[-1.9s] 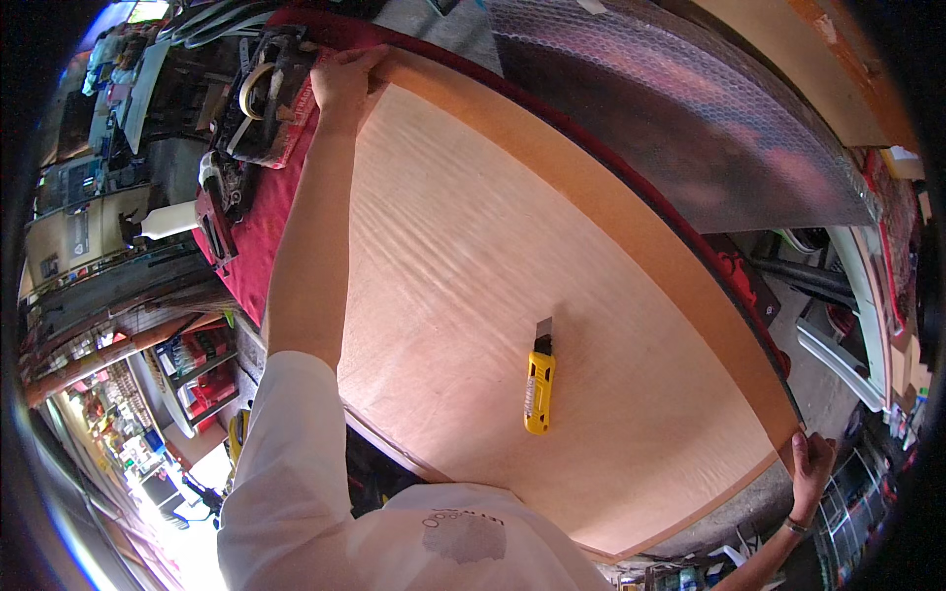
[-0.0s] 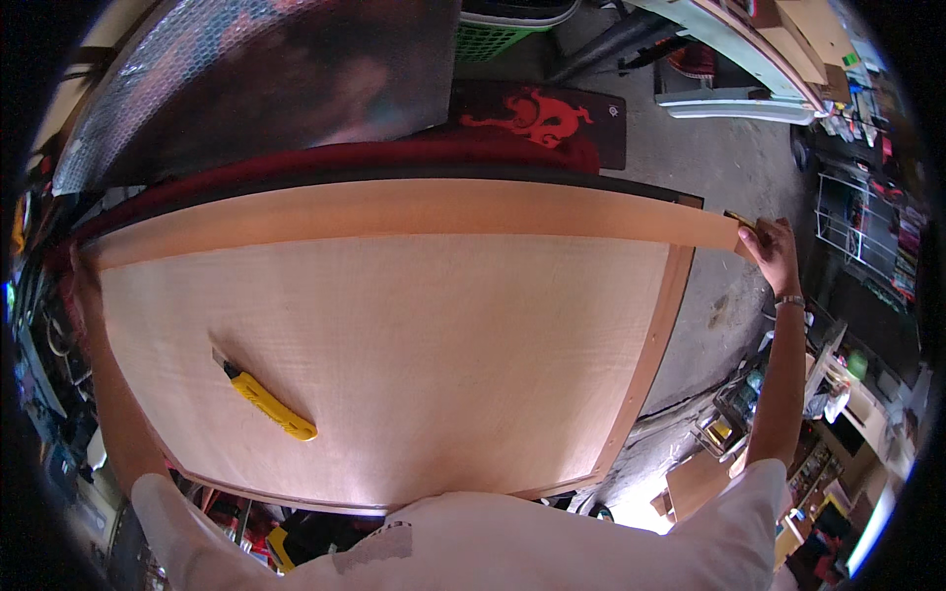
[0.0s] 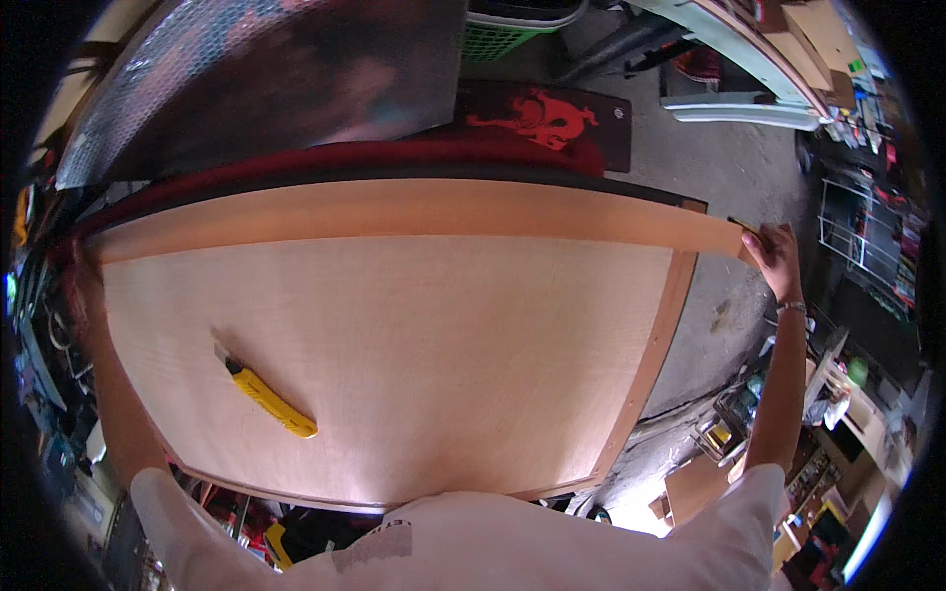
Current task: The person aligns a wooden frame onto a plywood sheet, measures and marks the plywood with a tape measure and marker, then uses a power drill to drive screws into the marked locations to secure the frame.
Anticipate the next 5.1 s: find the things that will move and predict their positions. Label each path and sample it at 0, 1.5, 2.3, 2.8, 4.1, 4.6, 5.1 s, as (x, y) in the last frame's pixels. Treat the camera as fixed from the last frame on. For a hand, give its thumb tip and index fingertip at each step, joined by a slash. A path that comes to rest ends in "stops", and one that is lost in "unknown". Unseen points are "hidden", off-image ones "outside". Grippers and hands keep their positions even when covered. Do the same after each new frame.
yellow utility knife: (270, 399) (270, 399) (270, 399) (270, 399) hidden (295, 415) (711, 301)
left hand: (85, 267)/(71, 250) (89, 256)/(81, 241) (198, 230)/(162, 209) (497, 264)/(464, 184) (292, 339)/(251, 324) (302, 403)/(303, 396) (606, 339)/(604, 309)
right hand: (744, 231)/(763, 243) (739, 223)/(761, 236) (696, 211)/(693, 200) (618, 238)/(624, 190) (681, 228)/(693, 191) (663, 353)/(665, 340) (723, 287)/(714, 272)

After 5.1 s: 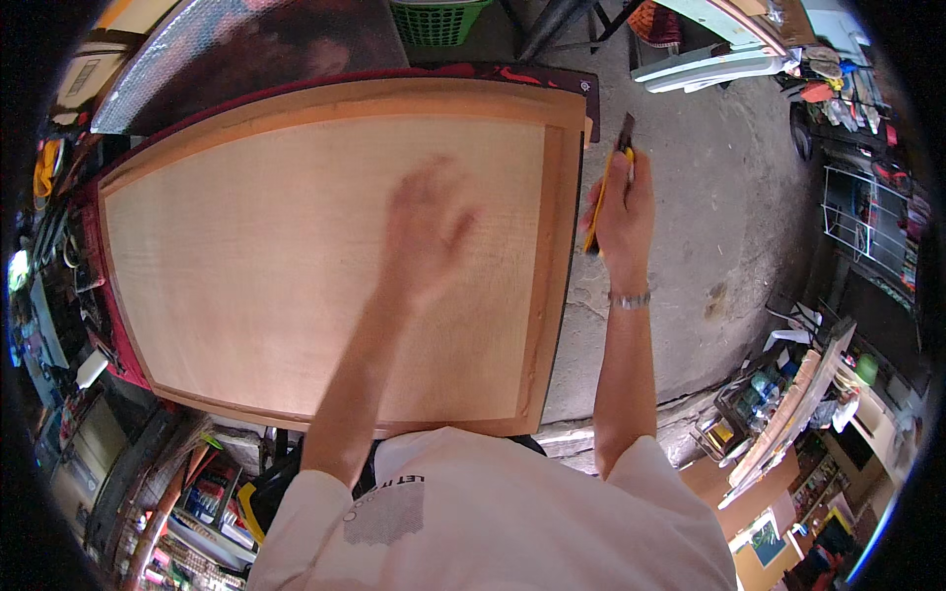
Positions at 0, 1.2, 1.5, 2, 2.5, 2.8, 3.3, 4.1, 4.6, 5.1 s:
yellow utility knife: (609, 189) (586, 200) (637, 175) (591, 134) (672, 128) (749, 172) (738, 132) (714, 67) outside outside
roll of brown tape: hidden hidden hidden hidden (664, 118) (714, 148) (704, 112) (682, 49) outside outside
large plywood-backed frame: (328, 254) (328, 254) (328, 254) (328, 254) (328, 254) (328, 254) (328, 254) (328, 254) (302, 262) (295, 281)
left hand: (472, 212)/(466, 182) (385, 172)/(378, 152) (384, 172)/(380, 153) (381, 172)/(372, 155) (508, 291)/(480, 255) (482, 323)/(455, 295) (430, 523)/(427, 510) (546, 278)/(559, 250) (530, 253)/(532, 221) (533, 253)/(520, 228)
right hand: (608, 163)/(608, 159) (581, 199)/(590, 204) (611, 170)/(627, 154) (565, 145)/(565, 102) (663, 133)/(660, 98) (716, 186)/(725, 146) (677, 335)/(679, 331) (691, 72)/(688, 43) outside outside

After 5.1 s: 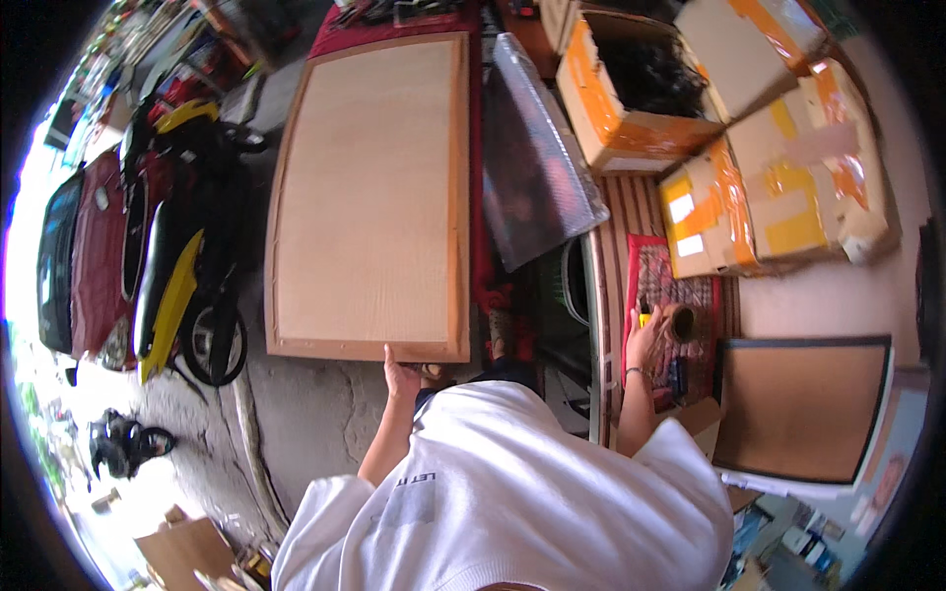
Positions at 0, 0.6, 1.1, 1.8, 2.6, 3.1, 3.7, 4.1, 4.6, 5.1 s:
large plywood-backed frame: (372, 189) (375, 200) (369, 209) (374, 193) (380, 191) (379, 191) (379, 203) (375, 202) (380, 214) (378, 214)
left hand: (385, 345)/(402, 339) (373, 345)/(378, 347) (373, 349)/(379, 353) (368, 370)/(376, 373) (369, 382)/(380, 387) (369, 376)/(378, 382) (370, 372)/(378, 379) (369, 367)/(379, 374) (369, 361)/(378, 366) (368, 357)/(378, 360)
right hand: (643, 312)/(663, 307) (630, 286)/(639, 277) (513, 266)/(525, 266) (457, 148)/(475, 149) (474, 49)/(490, 56) (462, 96)/(482, 99) (462, 111)/(487, 105) (453, 146)/(478, 139) (459, 148)/(482, 142) (452, 196)/(475, 186)

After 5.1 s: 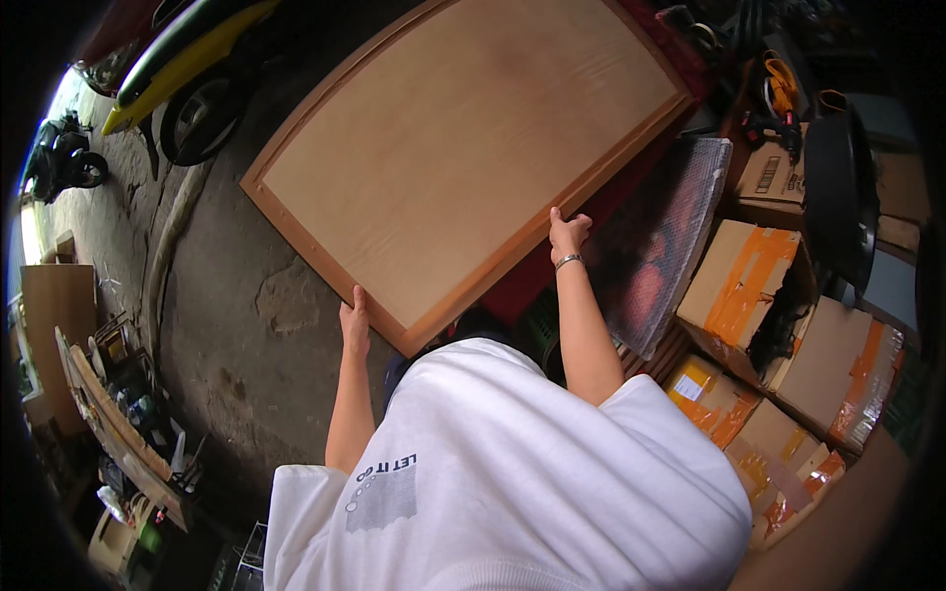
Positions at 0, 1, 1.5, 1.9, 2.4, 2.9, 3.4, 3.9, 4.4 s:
large plywood-backed frame: (470, 143) (453, 160) (445, 172) stops
left hand: (358, 286)/(361, 285) (370, 296)/(374, 290) (403, 322)/(396, 313) (422, 328)/(394, 318) (426, 327)/(383, 320) (425, 326)/(388, 319) (416, 333)/(391, 318) (415, 331)/(390, 316) (425, 321)/(384, 320)
right hand: (555, 209)/(578, 217) (512, 240)/(541, 250) (468, 286)/(486, 290) (465, 287)/(487, 285) (464, 287)/(478, 282) (462, 287)/(480, 288) (430, 323)/(450, 317) (426, 322)/(448, 319) (456, 293)/(477, 296)

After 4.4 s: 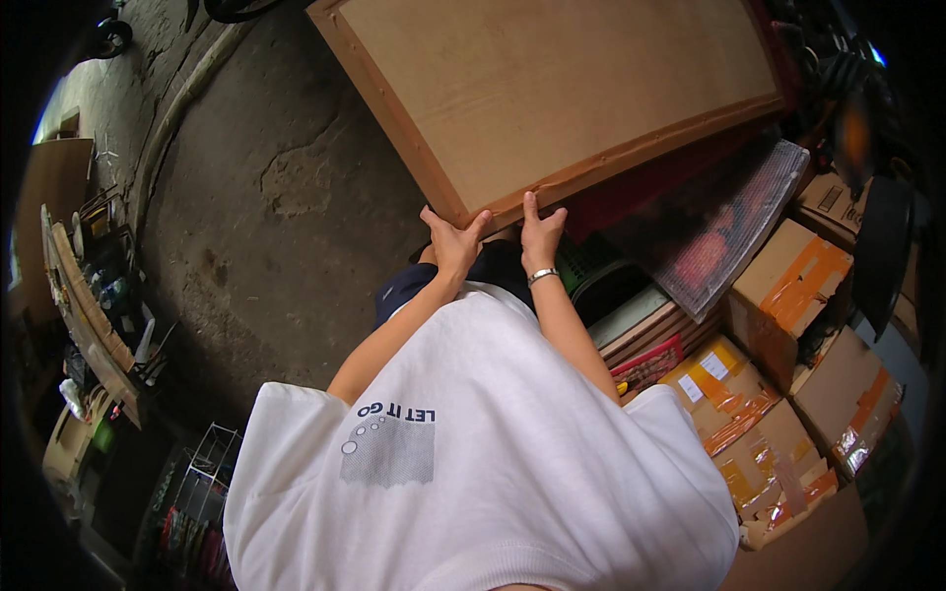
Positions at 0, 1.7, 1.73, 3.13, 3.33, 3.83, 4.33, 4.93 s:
left hand: (485, 214)/(432, 204) (486, 211)/(430, 205) (486, 211)/(430, 206) (473, 212)/(437, 205) (466, 213)/(435, 203) (463, 213)/(432, 204) (464, 212)/(431, 202) (482, 209)/(437, 205)
right hand: (526, 192)/(543, 204) (529, 198)/(545, 210) (531, 196)/(546, 209) (490, 204)/(502, 232) (534, 185)/(543, 217) (557, 182)/(584, 203) (539, 187)/(577, 203) (532, 185)/(580, 192)

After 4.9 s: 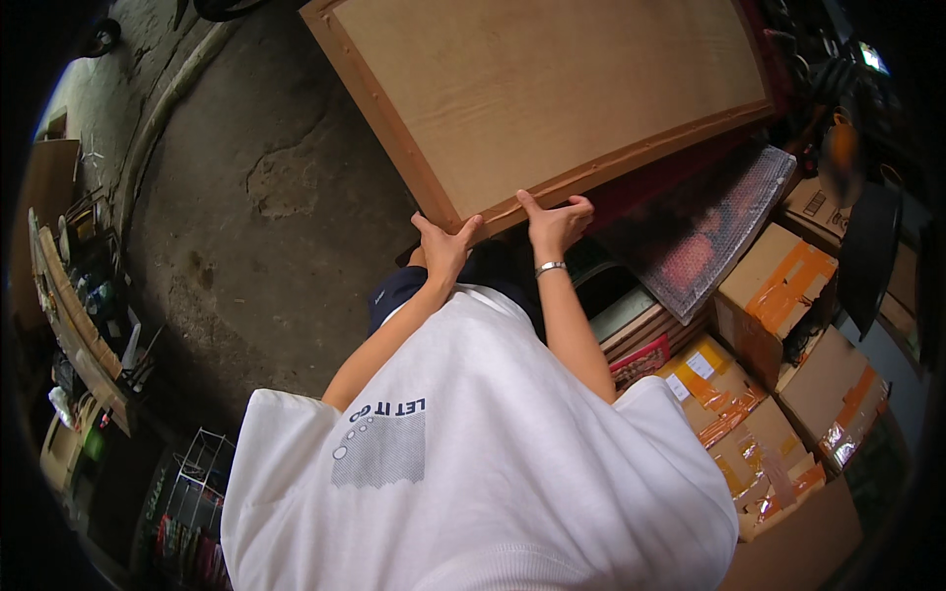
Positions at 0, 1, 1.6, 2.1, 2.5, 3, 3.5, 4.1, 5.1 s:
large plywood-backed frame: (540, 66) (551, 53) (553, 57) (546, 60) (546, 59) (547, 59) (548, 65) (559, 75) (576, 63)
left hand: (475, 215)/(429, 209) (477, 215)/(432, 211) (477, 218)/(430, 209) (476, 217)/(430, 208) (465, 216)/(431, 208) (465, 215)/(431, 207) (479, 214)/(426, 206) (458, 217)/(425, 205) (437, 232)/(398, 223)
right hand: (525, 191)/(573, 199) (553, 185)/(551, 184) (514, 206)/(520, 203) (498, 206)/(505, 205) (502, 211)/(510, 210) (482, 217)/(492, 217) (502, 204)/(553, 211) (616, 157)/(648, 183) (701, 128)/(719, 158)

